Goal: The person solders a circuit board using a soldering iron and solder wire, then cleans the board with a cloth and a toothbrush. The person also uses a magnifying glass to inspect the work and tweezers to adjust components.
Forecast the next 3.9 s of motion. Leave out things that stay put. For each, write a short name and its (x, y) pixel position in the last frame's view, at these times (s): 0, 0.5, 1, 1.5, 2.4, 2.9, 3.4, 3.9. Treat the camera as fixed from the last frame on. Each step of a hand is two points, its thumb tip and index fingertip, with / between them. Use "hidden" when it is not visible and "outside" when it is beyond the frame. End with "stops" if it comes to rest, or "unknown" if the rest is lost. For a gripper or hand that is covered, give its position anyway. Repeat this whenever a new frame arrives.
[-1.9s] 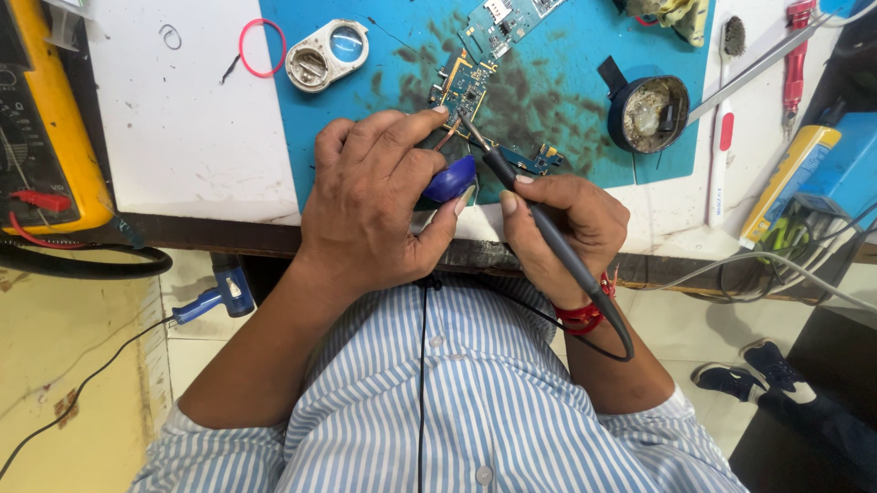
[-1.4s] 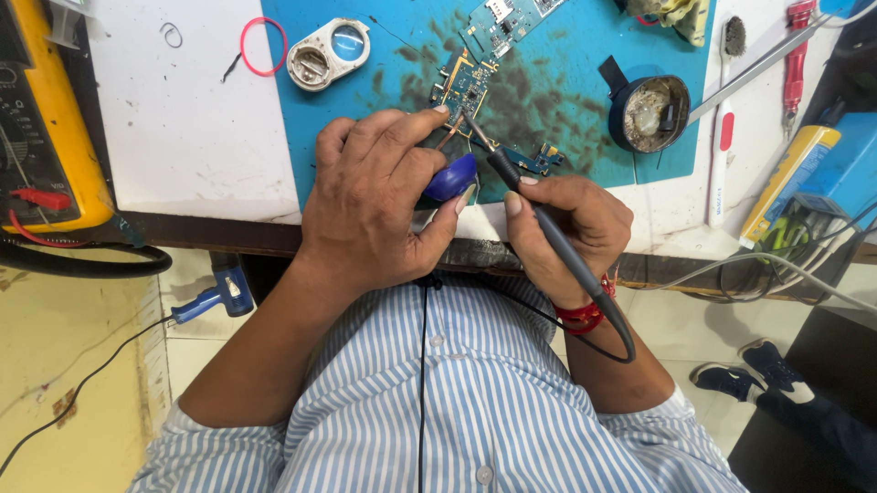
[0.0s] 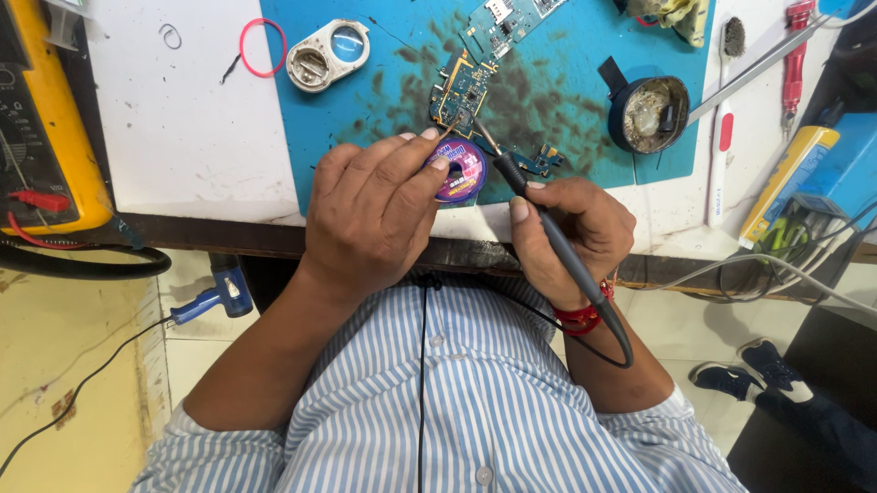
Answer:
left hand: (431, 181)/(439, 160) (432, 186)/(438, 161) (436, 188)/(438, 162) (450, 184)/(434, 158) (460, 180)/(436, 156) stops

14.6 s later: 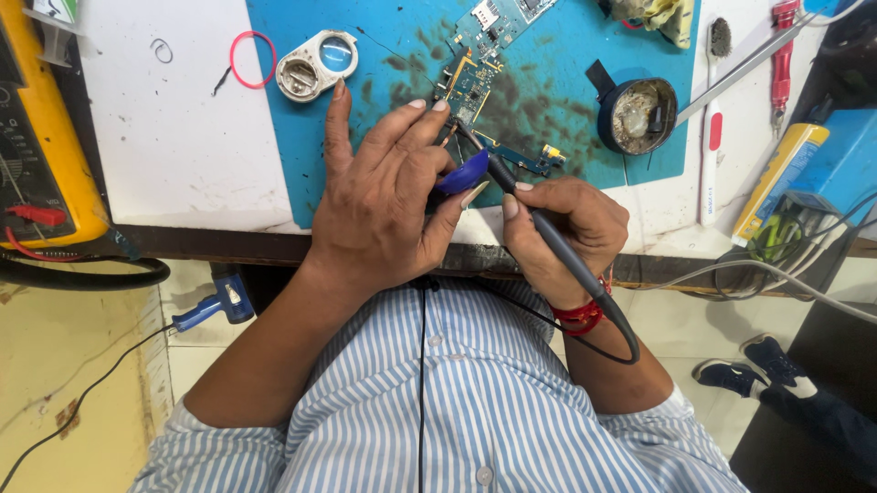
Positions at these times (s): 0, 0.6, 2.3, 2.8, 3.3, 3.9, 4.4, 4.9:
purple spool of desoldering wick: (463, 174) (461, 171) outside stops
white and red toothbrush: (714, 126) (714, 126) (714, 126) (714, 126) (714, 126) (727, 112) outside (576, 140)
left hand: (469, 186)/(440, 161) (471, 186)/(442, 158) (383, 315)/(380, 288) (326, 274)/(291, 236) (347, 280)/(336, 264) (388, 120)/(356, 90) unknown

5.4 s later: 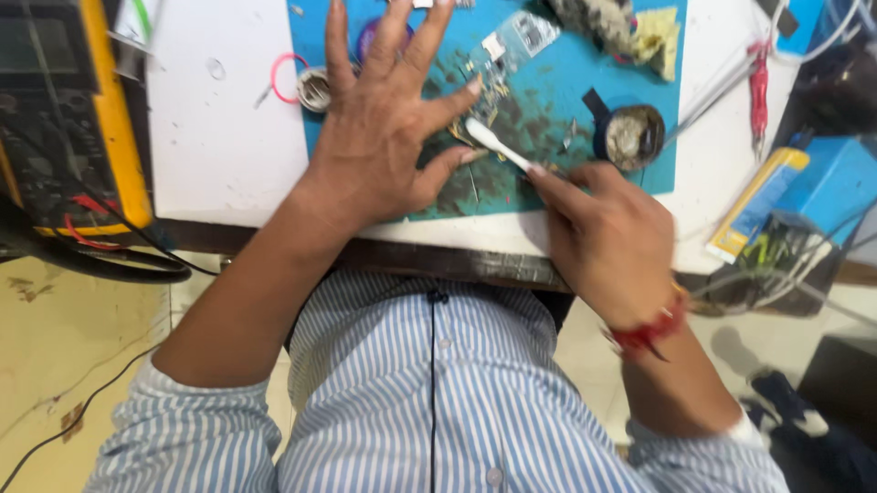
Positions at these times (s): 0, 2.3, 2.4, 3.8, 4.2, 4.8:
white and red toothbrush: (540, 173) (669, 155) (637, 148) hidden hidden (635, 142)
L-shaped blue circuit board: (477, 116) (497, 106) stops
left hand: (469, 158)/(470, 93) (438, 26)/outside (427, 43)/outside unknown
right hand: (547, 194)/(528, 163) (773, 248)/(859, 252) (734, 248)/(826, 260) outside unknown

